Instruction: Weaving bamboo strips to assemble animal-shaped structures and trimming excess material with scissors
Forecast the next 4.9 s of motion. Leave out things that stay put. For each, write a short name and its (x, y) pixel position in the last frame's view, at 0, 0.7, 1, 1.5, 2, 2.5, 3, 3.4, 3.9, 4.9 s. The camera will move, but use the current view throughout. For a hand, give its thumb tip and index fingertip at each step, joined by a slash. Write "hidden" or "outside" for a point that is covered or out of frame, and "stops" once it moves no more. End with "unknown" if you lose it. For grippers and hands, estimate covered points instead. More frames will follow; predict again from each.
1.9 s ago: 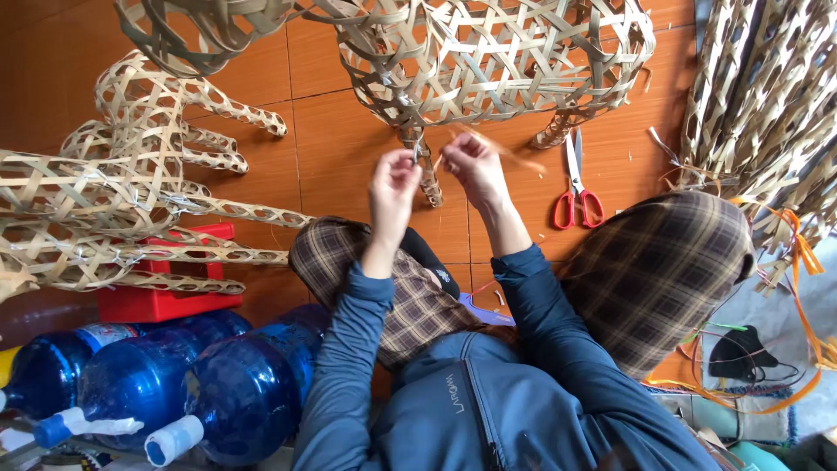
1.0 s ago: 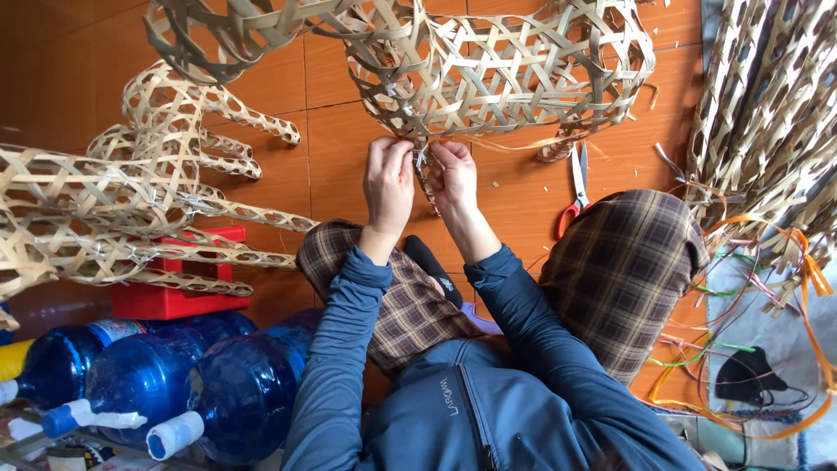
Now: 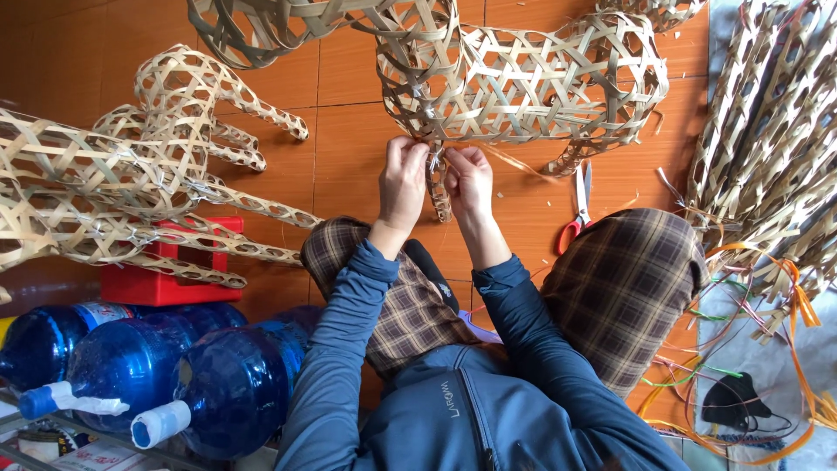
orange plastic tying strip: (504, 157) (501, 166) (501, 163) (506, 164) (509, 166) (509, 158) (510, 161) (510, 163) (517, 170) (513, 171)
left hand: (424, 153)/(428, 151) (427, 158)/(417, 148) (427, 158)/(414, 150) (438, 158)/(415, 147) (439, 160)/(424, 150) (437, 157)/(421, 155) stops
right hand: (450, 150)/(460, 153) (450, 153)/(458, 155) (450, 155)/(457, 155) (449, 153)/(457, 154) (451, 156)/(456, 161) (450, 151)/(454, 155) (445, 149)/(449, 152) (457, 154)/(461, 149) (456, 154)/(462, 147) (455, 156)/(464, 126)

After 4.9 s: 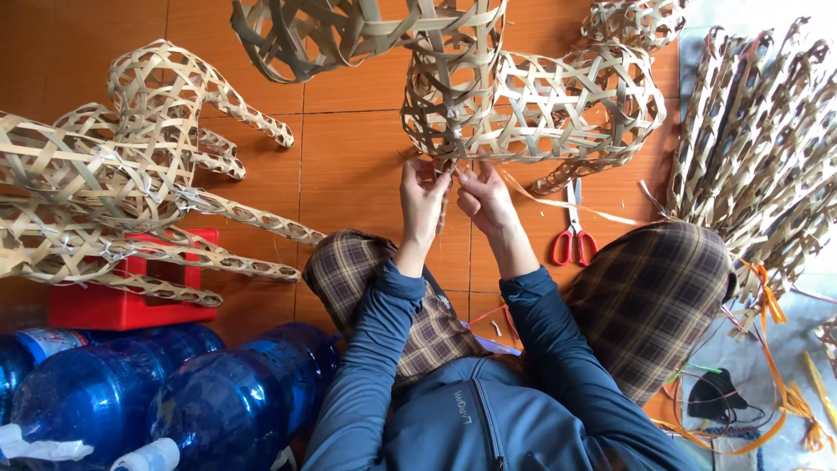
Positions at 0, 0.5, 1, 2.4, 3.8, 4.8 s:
woven bamboo horse frame: (505, 107) (502, 108) (502, 120) (508, 124) (511, 120) (528, 111)
orange plastic tying strip: (523, 191) (521, 196) (515, 195) (539, 194) (557, 219) (566, 157)
left hand: (450, 172)/(436, 165) (443, 169)/(446, 162) (451, 174)/(450, 184) (438, 195)/(442, 196) (483, 185)/(484, 192) (537, 134)/(517, 140)
right hand: (464, 175)/(471, 145) (460, 179)/(465, 151) (461, 186)/(467, 163) (501, 171)/(500, 177) (485, 185)/(488, 189) (527, 125)/(517, 114)

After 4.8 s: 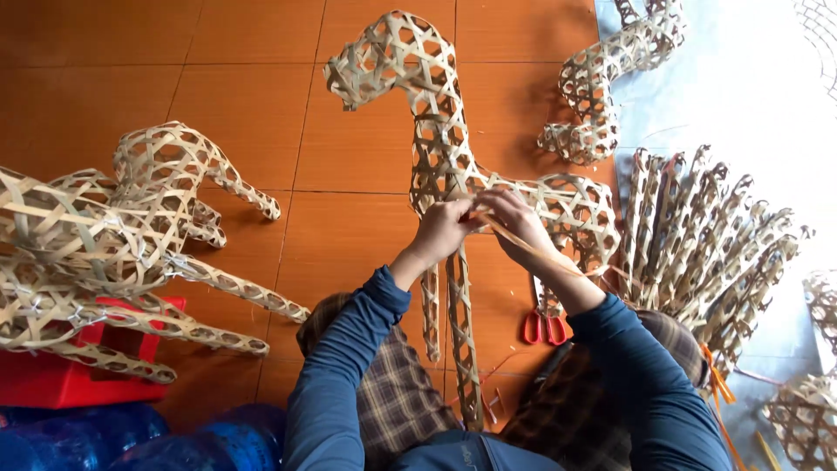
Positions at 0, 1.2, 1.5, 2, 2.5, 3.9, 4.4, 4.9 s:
orange plastic tying strip: (517, 241) (493, 247) (491, 232) (492, 241) (493, 245) (479, 221) hidden hidden
left hand: (490, 219)/(473, 223) (450, 217)/(447, 224) (470, 232)/(463, 234) (468, 225)/(465, 238) (465, 222)/(459, 237) (477, 216)/(475, 221) (467, 223)/(484, 178) (478, 224)/(500, 191)
right hand: (481, 212)/(472, 202) (487, 212)/(490, 216) (489, 214)/(491, 217) (483, 230)/(483, 234) (483, 241)/(486, 244) (480, 222)/(476, 224) (480, 227)/(482, 234) (477, 225)/(477, 226)

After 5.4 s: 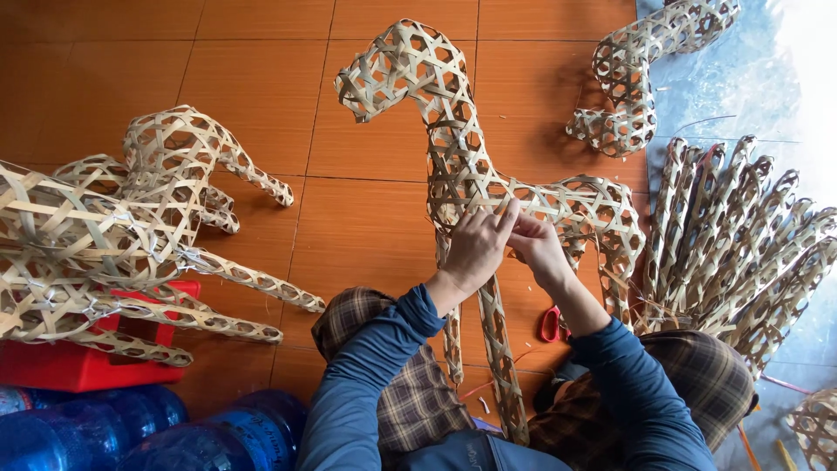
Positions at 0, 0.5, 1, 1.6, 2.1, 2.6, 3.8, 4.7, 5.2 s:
woven bamboo horse frame: (494, 203) (498, 201) (485, 210) (490, 152) (509, 170) (516, 171) (516, 170) (525, 172) (525, 172)
orange plastic tying strip: hidden (493, 228) (480, 230) (434, 198) (454, 221) (474, 217) (478, 218) (481, 253) (481, 253)
red-handled scissors: (555, 315) (555, 315) (555, 315) (555, 315) (555, 315) (555, 315) (555, 315) (582, 295) (525, 304)
left hand: (503, 225)/(523, 194) (470, 226)/(472, 213) (511, 227)/(499, 227) (479, 198)/(470, 180) (457, 231)/(447, 225) (455, 232)/(445, 223) (452, 233)/(455, 219) (453, 225)/(454, 210) (431, 218)/(434, 200)
right hand: (496, 230)/(499, 233) (505, 231)/(502, 240) (500, 232)/(490, 230) (573, 227)/(604, 214) (551, 247)/(563, 235) (536, 239)/(556, 221) (555, 215)/(566, 210) (560, 284)/(573, 285) (511, 306)/(511, 298)

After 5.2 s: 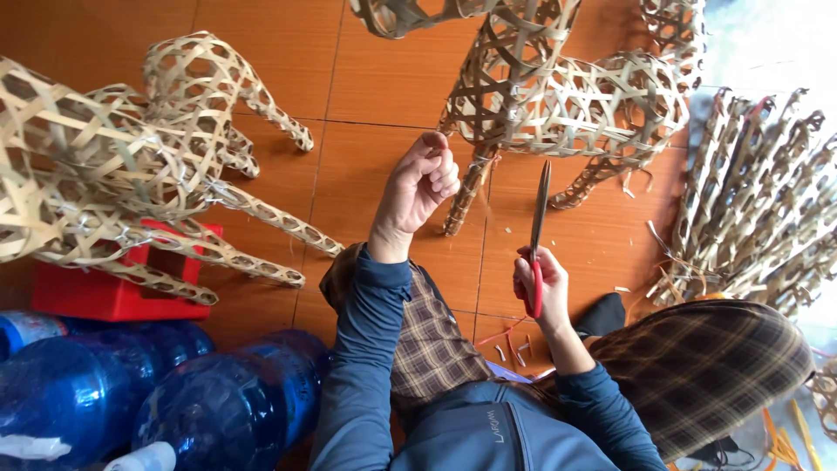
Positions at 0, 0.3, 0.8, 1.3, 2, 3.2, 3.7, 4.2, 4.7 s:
orange plastic tying strip: (484, 190) (484, 190) (490, 168) (505, 175) (509, 223) (504, 226) (504, 230) (487, 171) (497, 221)
red-handled scissors: (534, 255) (542, 250) (540, 263) (551, 260) (544, 261) (542, 264) stops
left hand: (439, 160)/(443, 140) (436, 157)/(437, 139) (467, 190)/(471, 159) (475, 195)/(472, 175) (476, 195)/(470, 177) (474, 192)/(465, 180) (473, 191)/(463, 181) (472, 190)/(461, 180) (465, 188)/(453, 184)
right hand: (519, 261)/(519, 253) (536, 277)/(536, 257) (548, 298)/(523, 281) (545, 299)/(534, 275) (545, 296)/(530, 279) (539, 300)/(532, 280) (536, 300)/(530, 284) (550, 298)/(527, 287) (541, 296)/(532, 289)

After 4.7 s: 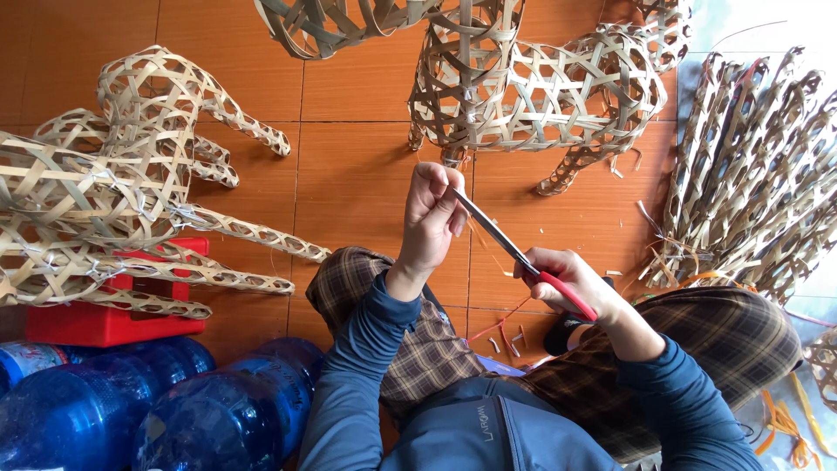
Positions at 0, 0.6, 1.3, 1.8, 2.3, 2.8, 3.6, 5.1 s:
orange plastic tying strip: (476, 230) (482, 231) (477, 220) (483, 230) (490, 237) (460, 225) (465, 243) hidden
red-handled scissors: (527, 264) (531, 267) (530, 266) (529, 268) (563, 260) (551, 242) (500, 179) (497, 291)
left hand: (450, 185)/(437, 182) (454, 186)/(443, 174) (455, 188)/(444, 176) (450, 182)/(441, 171) (433, 182)/(430, 167) (471, 168)/(469, 187) (453, 187)/(450, 212) (425, 112)/(422, 108)
right hand: (535, 293)/(526, 284) (539, 301)/(526, 284) (529, 297)/(526, 279) (529, 305)/(525, 280) (561, 292)/(560, 279) (543, 262)/(546, 253) (506, 189)/(513, 204) (522, 204)/(522, 203)

